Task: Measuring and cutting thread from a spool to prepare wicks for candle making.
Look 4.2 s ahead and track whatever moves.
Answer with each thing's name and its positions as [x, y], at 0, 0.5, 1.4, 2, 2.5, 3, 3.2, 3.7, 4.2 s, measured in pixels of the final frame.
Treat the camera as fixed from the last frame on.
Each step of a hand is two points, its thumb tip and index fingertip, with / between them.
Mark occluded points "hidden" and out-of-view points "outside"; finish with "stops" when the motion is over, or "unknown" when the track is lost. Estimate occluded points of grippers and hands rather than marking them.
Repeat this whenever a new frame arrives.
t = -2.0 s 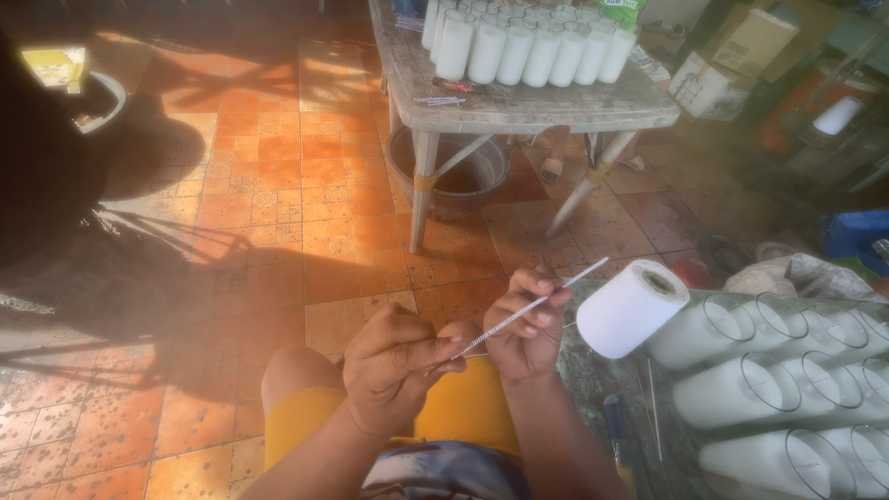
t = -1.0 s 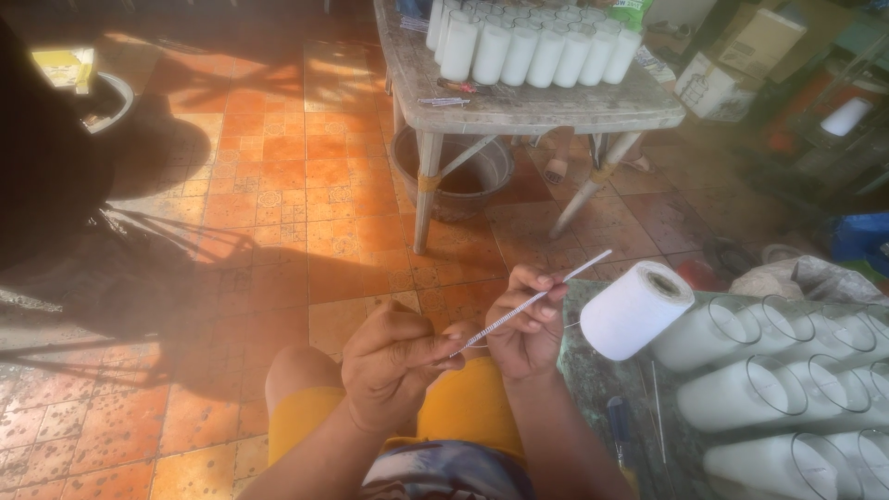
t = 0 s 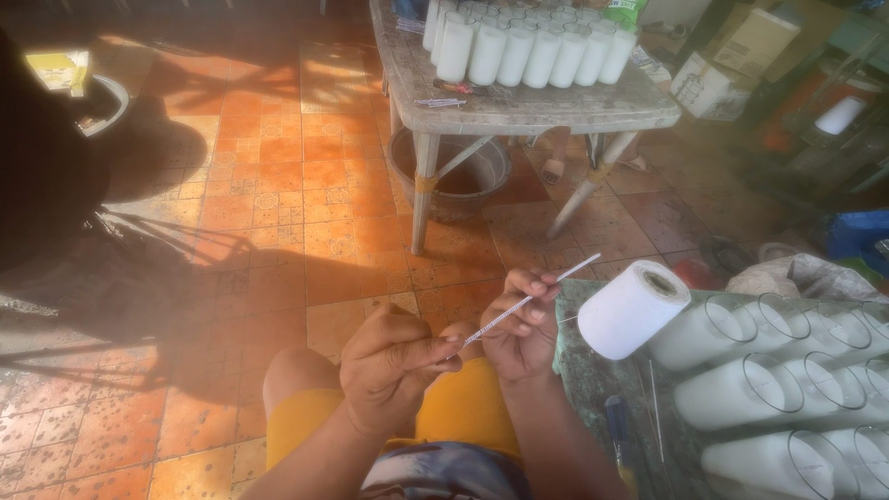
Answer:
thread-wrapped wick stick: [525, 301] [524, 300] [514, 296] [495, 324] [519, 306] [542, 342] [535, 322] [533, 373] [522, 365]
strand of white thread: [458, 337] [454, 332] [447, 317] [475, 335] [500, 334] [532, 324] [525, 322] [525, 327] [501, 321]
left hand: [457, 354]/[453, 342] [458, 352]/[454, 343] [448, 348]/[446, 337] [474, 314]/[473, 303] [497, 307]/[504, 296] [529, 341]/[535, 332] [513, 327]/[524, 322] [533, 335]/[540, 330] [522, 332]/[520, 325]
right hand: [554, 289]/[552, 283] [540, 304]/[551, 267] [536, 288]/[515, 287] [478, 318]/[484, 316] [531, 312]/[513, 307] [537, 324]/[537, 318] [532, 326]/[530, 331] [534, 340]/[534, 340] [544, 326]/[533, 326]

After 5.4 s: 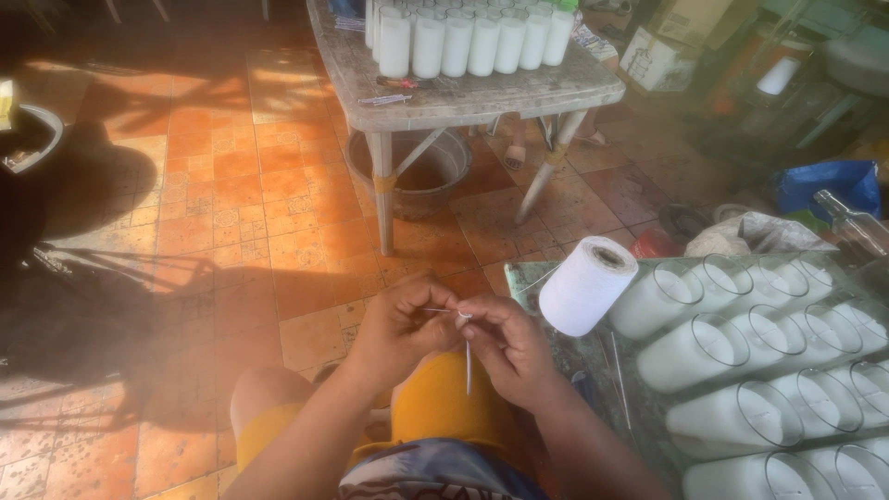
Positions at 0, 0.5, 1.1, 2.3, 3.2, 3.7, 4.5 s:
thread-wrapped wick stick: [468, 354] [484, 342] [474, 337] [460, 317] [569, 354] [632, 375] hidden
blue and yellow utility knife: [585, 389] [585, 389] [585, 389] [585, 389] [585, 389] [585, 389] [557, 420]
strand of white thread: [440, 310] [467, 311] [455, 307] [453, 314] [476, 332] [537, 289] [543, 342]
left hand: [468, 328]/[467, 322] [453, 323]/[452, 321] [438, 322]/[438, 322] [445, 326]/[448, 317] [468, 311]/[470, 310] [512, 293]/[509, 284] [522, 423]/[532, 415]
right hand: [470, 328]/[456, 308] [492, 311]/[491, 295] [489, 288]/[475, 279] [466, 303]/[459, 303] [496, 307]/[490, 310] [618, 309]/[615, 303] [592, 334]/[585, 328]

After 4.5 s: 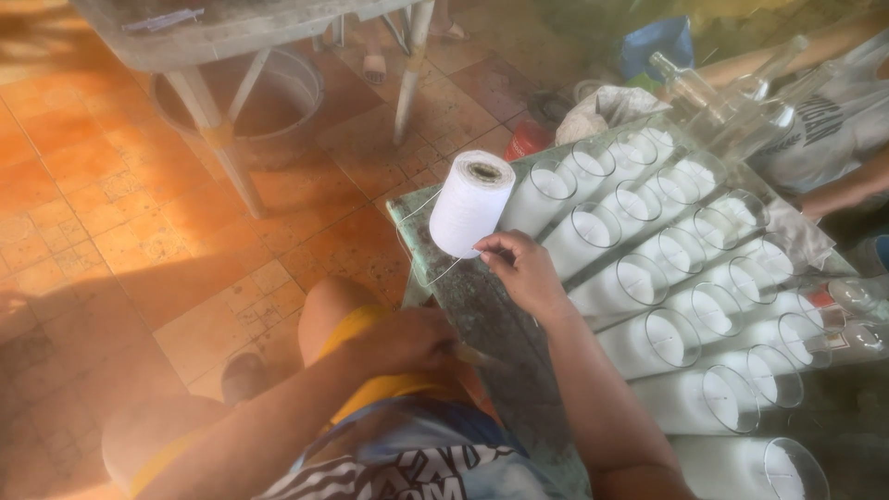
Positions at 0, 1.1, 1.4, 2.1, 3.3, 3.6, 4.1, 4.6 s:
thread-wrapped wick stick: hidden [555, 305] [545, 309] [539, 312] [536, 312] [536, 311] [538, 312] [551, 313]
blue and yellow utility knife: [469, 354] [397, 245] [416, 234] [407, 309] [417, 309] [417, 307] [419, 310] [414, 317]
strand of white thread: [442, 274] [443, 274] [439, 279] [392, 267] [402, 265] [401, 264] [401, 264] [420, 301]
left hand: [442, 356]/[449, 344] [416, 260]/[415, 261] [427, 241]/[420, 228] [404, 326]/[419, 315] [408, 327]/[424, 316] [408, 326]/[429, 311] [402, 328]/[422, 317] [407, 327]/[413, 326]
right hand: [486, 252]/[478, 248] [474, 293]/[466, 291] [466, 300]/[457, 299] [463, 309]/[454, 310] [466, 304]/[455, 307] [467, 305]/[456, 308] [465, 305]/[454, 307] [475, 296]/[466, 294]

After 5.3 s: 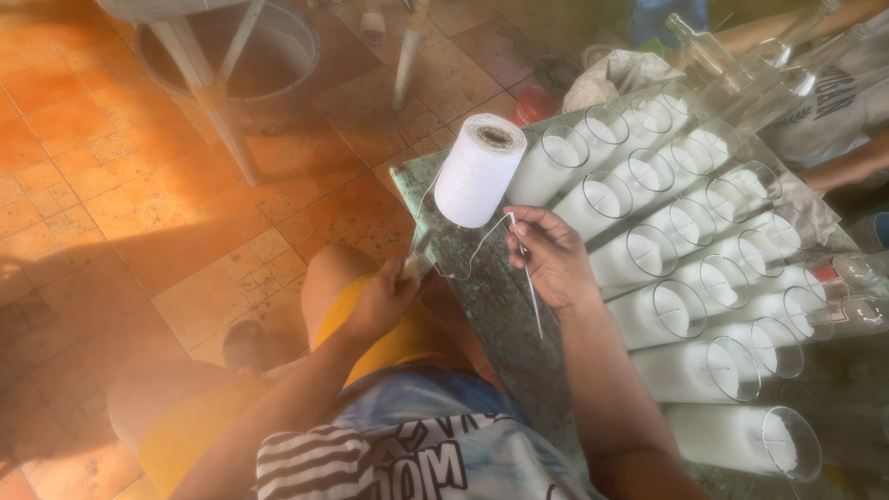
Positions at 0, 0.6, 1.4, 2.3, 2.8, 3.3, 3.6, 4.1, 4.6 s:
thread-wrapped wick stick: [528, 276] [515, 280] [545, 292] [541, 290] [542, 289] [542, 289] [543, 289] [541, 289] [543, 297]
blue and yellow utility knife: [410, 271] [452, 252] [431, 262] [433, 284] [434, 284] [433, 283] [426, 285] stops
strand of white thread: [475, 253] [479, 245] [447, 266] [433, 267] [431, 268] [432, 268] [431, 269] [430, 271] [426, 195]
left hand: [422, 281]/[414, 259] [473, 259]/[482, 248] [430, 268]/[430, 264] [425, 299]/[430, 298] [419, 299]/[427, 300] [412, 301]/[421, 301] [404, 304]/[415, 303] [416, 307]/[425, 304] [413, 305]/[423, 303]
right hand: [516, 228]/[506, 212] [497, 237]/[487, 223] [468, 285]/[462, 282] [472, 283]/[462, 284] [473, 282]/[463, 284] [472, 282]/[462, 284] [472, 282]/[461, 284] [471, 284]/[461, 287] [471, 297]/[462, 300]

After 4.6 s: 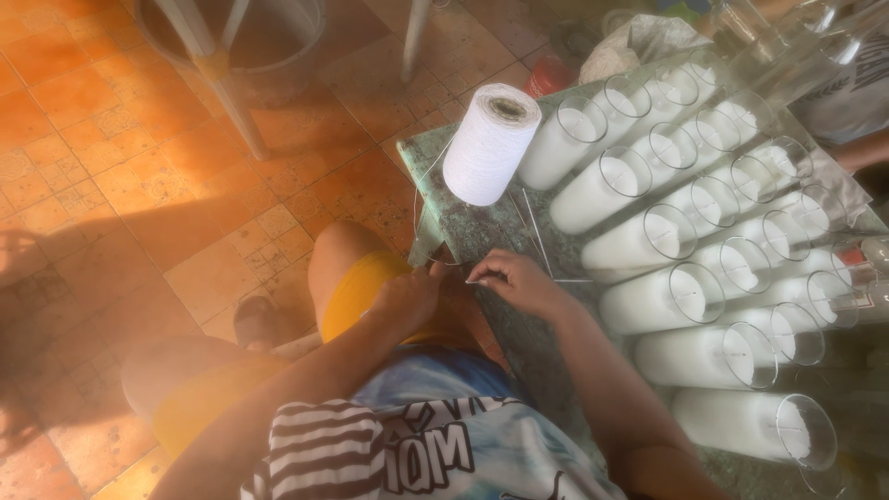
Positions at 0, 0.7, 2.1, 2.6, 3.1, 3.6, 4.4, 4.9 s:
thread-wrapped wick stick: [556, 281] [500, 302] [537, 217] [537, 224] stops
blue and yellow utility knife: [438, 271] [424, 250] [396, 232] [515, 280] [485, 282] stops
strand of white thread: [418, 236] [418, 236] [418, 236] [418, 236] [438, 162] [308, 115] [245, 176] [300, 228]
left hand: [422, 286]/[432, 284] [453, 255]/[448, 251] [403, 230]/[409, 227] [495, 284]/[509, 266] [438, 168]/[433, 166] [116, 137]/[146, 166] [160, 222]/[186, 225] [282, 218]/[285, 173]
right hand: [482, 280]/[472, 282] [478, 264]/[469, 252] [540, 238]/[535, 218] [550, 205]/[559, 177] [466, 149]/[456, 114] [466, 128]/[460, 97] [303, 143]/[298, 151] [291, 200]/[288, 205]

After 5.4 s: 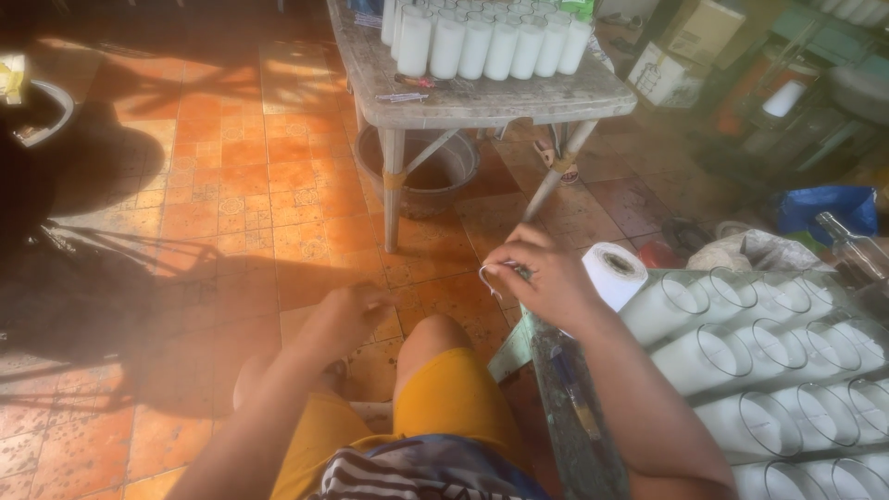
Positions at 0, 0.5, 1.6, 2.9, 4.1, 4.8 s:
strand of white thread: [486, 279] [454, 293] [501, 286] [435, 324] [441, 312] [431, 320]
left hand: [387, 306]/[396, 302] [420, 307]/[423, 323] [423, 308]/[424, 312] [418, 315]/[419, 315] [402, 307]/[397, 304] [427, 322]/[435, 300]
right hand: [493, 267]/[490, 272] [489, 275]/[488, 282] [436, 320]/[427, 292] [441, 320]/[437, 315] [451, 304]/[441, 310] [438, 313]/[433, 327]

